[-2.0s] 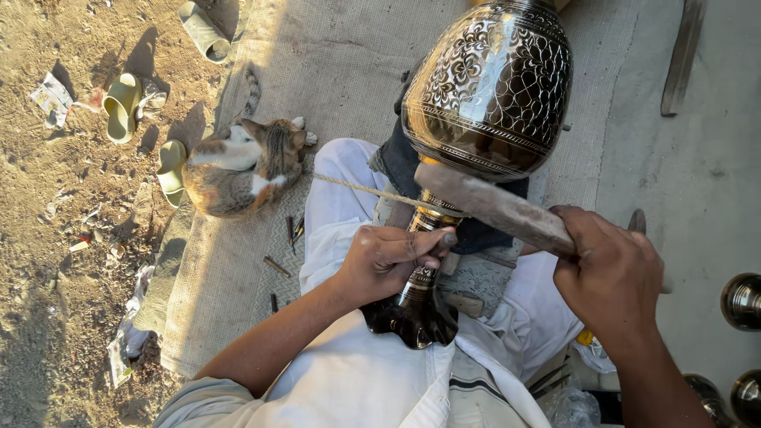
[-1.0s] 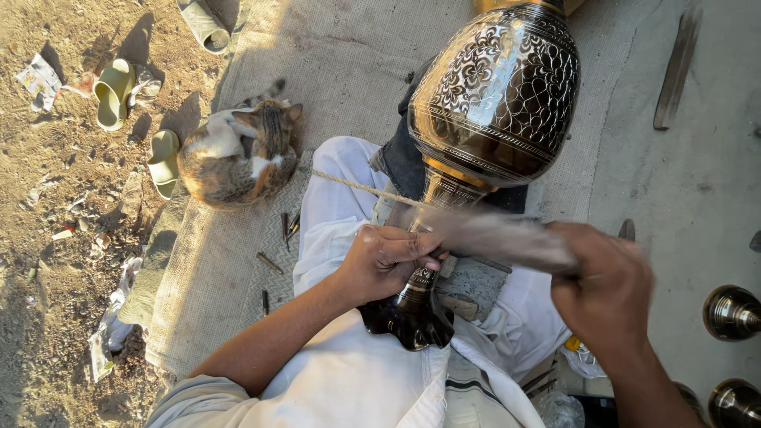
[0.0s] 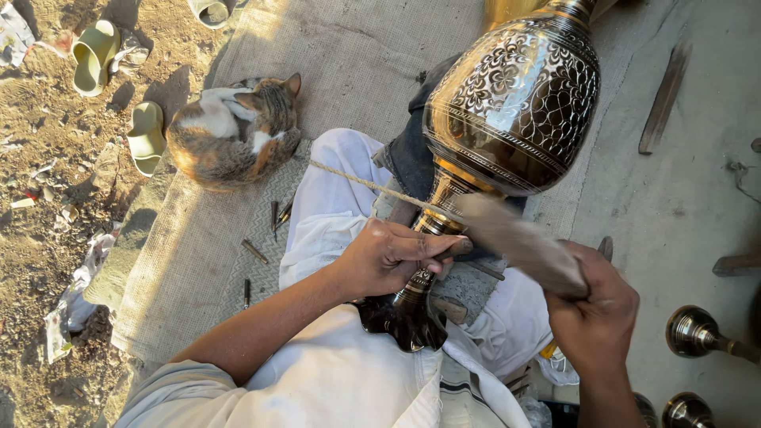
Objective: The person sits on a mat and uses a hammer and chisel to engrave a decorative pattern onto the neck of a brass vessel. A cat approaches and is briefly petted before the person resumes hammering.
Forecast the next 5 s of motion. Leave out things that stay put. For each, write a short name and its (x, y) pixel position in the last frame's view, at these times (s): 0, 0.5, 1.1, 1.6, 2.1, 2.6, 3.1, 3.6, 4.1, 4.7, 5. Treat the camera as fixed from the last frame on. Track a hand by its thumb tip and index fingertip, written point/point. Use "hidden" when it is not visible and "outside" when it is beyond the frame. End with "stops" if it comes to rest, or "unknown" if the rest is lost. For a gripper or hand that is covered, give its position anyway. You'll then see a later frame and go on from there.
flat wooden mallet stick: (533, 252) (578, 248) (549, 248) (604, 237) (540, 220) (508, 236) (612, 178) (555, 198) (478, 237) (463, 218) (474, 238)
small steel chisel: (458, 247) (460, 248) (468, 245) (470, 244) (465, 234) (461, 232) (456, 231) (443, 234) hidden hidden hidden
left hand: (419, 258)/(458, 241) (417, 258)/(463, 242) (427, 261)/(467, 240) (431, 263)/(469, 238) (432, 252)/(463, 226) (431, 260)/(463, 236) (430, 244)/(456, 224) (428, 250)/(448, 227) (403, 249)/(413, 234) (389, 239)/(393, 239) (380, 233)/(387, 228)
right hand: (547, 274)/(554, 247) (547, 276)/(561, 252) (549, 273)/(559, 252) (560, 275)/(568, 252) (580, 249)/(583, 218) (549, 261)/(550, 230) (555, 230)/(568, 197) (537, 239)/(538, 206) (527, 263)/(517, 218) (515, 269)/(510, 216) (509, 258)/(501, 224)

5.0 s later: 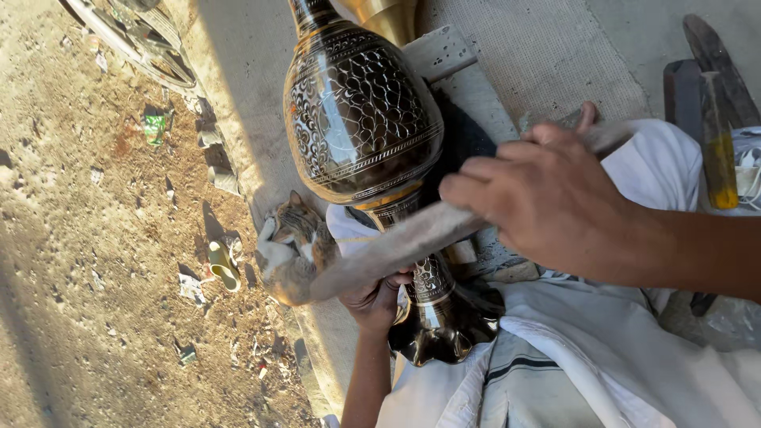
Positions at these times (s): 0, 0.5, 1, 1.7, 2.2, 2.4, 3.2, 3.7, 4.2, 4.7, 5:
flat wooden mallet stick: (446, 224) (446, 222) (466, 186) (439, 197) (482, 203) (506, 225) (452, 321) (465, 289) (591, 170) (534, 130) (501, 215)
small steel chisel: hidden hidden (378, 256) (390, 254) (347, 257) (360, 256) (369, 256) (376, 267) (422, 240) (432, 253) (430, 254)
left hand: (395, 268)/(393, 262) (397, 265)/(396, 265) (400, 258)/(396, 250) (410, 257)/(394, 246) (372, 262)/(343, 236) (376, 260)/(350, 231) (384, 254)/(360, 220) (399, 283)/(375, 242) (430, 263)/(420, 226) (421, 273)/(428, 244) (429, 272)/(425, 247)
right hand: (495, 209)/(457, 193) (486, 207)/(461, 194) (518, 185)/(484, 164) (484, 193)/(446, 179) (519, 248)/(514, 212) (512, 276)/(519, 260) (496, 337)/(483, 299) (502, 305)/(480, 277) (551, 240)/(559, 206) (525, 207)/(522, 171) (550, 208)/(522, 176)

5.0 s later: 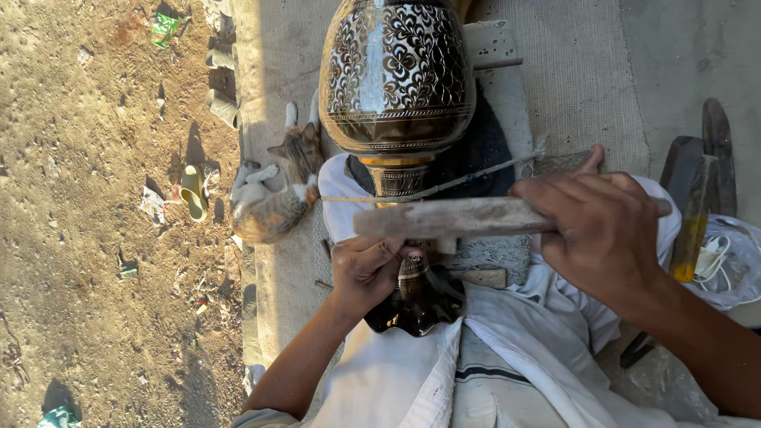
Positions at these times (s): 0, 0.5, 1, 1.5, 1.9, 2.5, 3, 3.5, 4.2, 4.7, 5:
flat wooden mallet stick: (493, 216) (496, 217) (492, 214) (499, 224) (484, 224) (479, 209) (487, 182) (475, 218) (463, 226) (459, 226) (456, 215)
small steel chisel: (415, 234) (411, 234) (407, 235) (404, 234) (401, 233) (396, 232) (396, 228) hidden hidden hidden (386, 239)
left hand: (406, 251)/(413, 224) (396, 247)/(411, 229) (398, 246)/(409, 230) (400, 246)/(411, 224) (396, 249)/(406, 226) (393, 246)/(398, 228) (402, 241)/(404, 212) (393, 245)/(404, 229) (394, 251)/(402, 233) (389, 249)/(400, 241) (389, 253)/(396, 236)
right hand: (540, 224)/(527, 185) (544, 241)/(535, 190) (542, 244)/(528, 201) (544, 246)/(529, 198) (535, 248)/(524, 199) (529, 242)/(516, 196) (530, 216)/(526, 170) (538, 237)/(511, 198) (509, 239)/(491, 187) (507, 238)/(487, 197) (499, 243)/(489, 196)

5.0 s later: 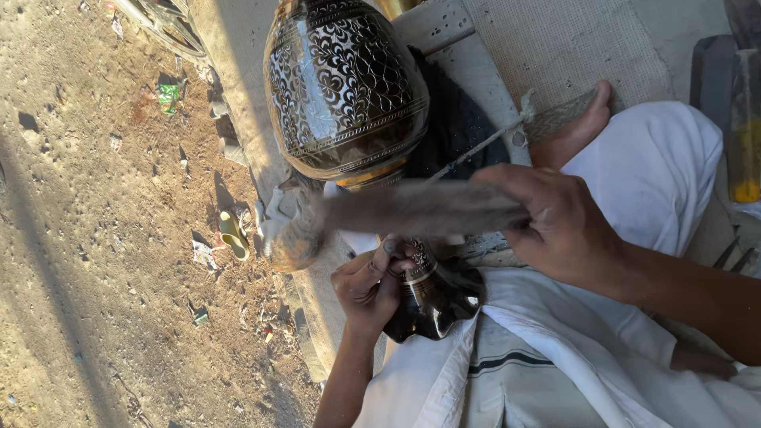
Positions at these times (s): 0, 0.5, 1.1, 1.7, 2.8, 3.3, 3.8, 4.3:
flat wooden mallet stick: (449, 208) (446, 223) (439, 223) (488, 197) (461, 214) (439, 221) (450, 199) (458, 191)
small steel chisel: (391, 247) hidden hidden (401, 245) hidden hidden (403, 249) (408, 247)
right hand: (503, 224)/(476, 180) (506, 231)/(474, 186) (513, 230)/(481, 191) (528, 207)/(496, 173) (504, 205)/(471, 172) (502, 223)/(475, 184) (503, 219)/(487, 182) (510, 203)/(490, 164)

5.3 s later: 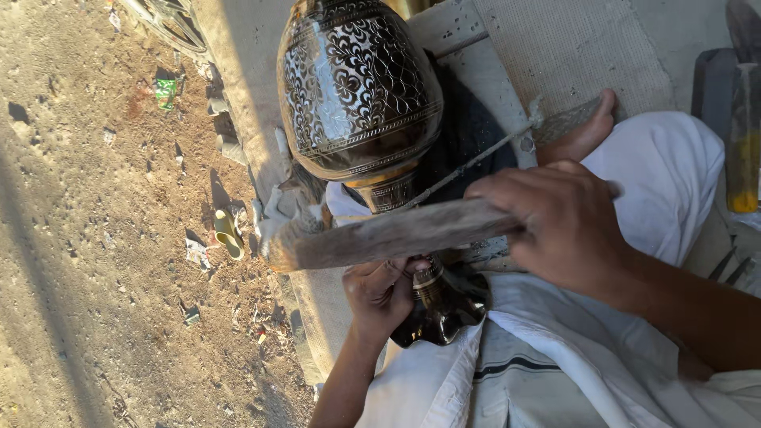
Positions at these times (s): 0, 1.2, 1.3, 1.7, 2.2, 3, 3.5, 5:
flat wooden mallet stick: (440, 226) (447, 219) (475, 156) (449, 211) (460, 207) (488, 215) (506, 210) (507, 253)
small steel chisel: hidden hidden (427, 244) hidden hidden hidden (450, 240) hidden
left hand: (415, 260)/(420, 249) (422, 259)/(416, 240) (427, 262)/(420, 238) (428, 259)/(419, 236) (430, 261)/(423, 239) (428, 260)/(429, 240) (439, 262)/(441, 242) (394, 255)/(414, 248)
right hand: (505, 229)/(482, 198) (493, 202)/(459, 181) (473, 199)/(457, 181) (499, 195)/(469, 181) (500, 206)/(475, 180) (548, 215)/(520, 192) (544, 228)/(518, 203) (552, 271)/(543, 222)

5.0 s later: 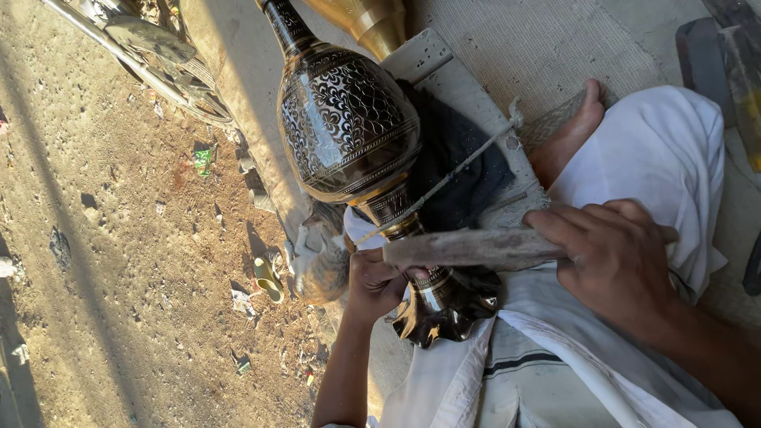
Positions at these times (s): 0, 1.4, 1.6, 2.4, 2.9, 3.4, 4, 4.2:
flat wooden mallet stick: (514, 247) (528, 249) (534, 245) (550, 226) (530, 220) (528, 191) (528, 234) (535, 234)
small steel chisel: hidden (421, 261) (422, 261) (434, 241) (441, 250) (435, 245) (436, 250) (440, 249)
left hand: (410, 267)/(424, 255) (414, 271)/(425, 261) (409, 269)/(424, 259) (418, 264)/(429, 237) (427, 268)/(440, 247) (420, 260)/(434, 230) (424, 263)/(437, 237) (424, 262)/(439, 237)
right hand: (562, 257)/(540, 211) (582, 270)/(564, 232) (585, 269)/(567, 236) (586, 239)/(566, 205) (569, 246)/(560, 215) (560, 223)/(554, 193) (577, 242)/(563, 209) (587, 242)/(569, 209)

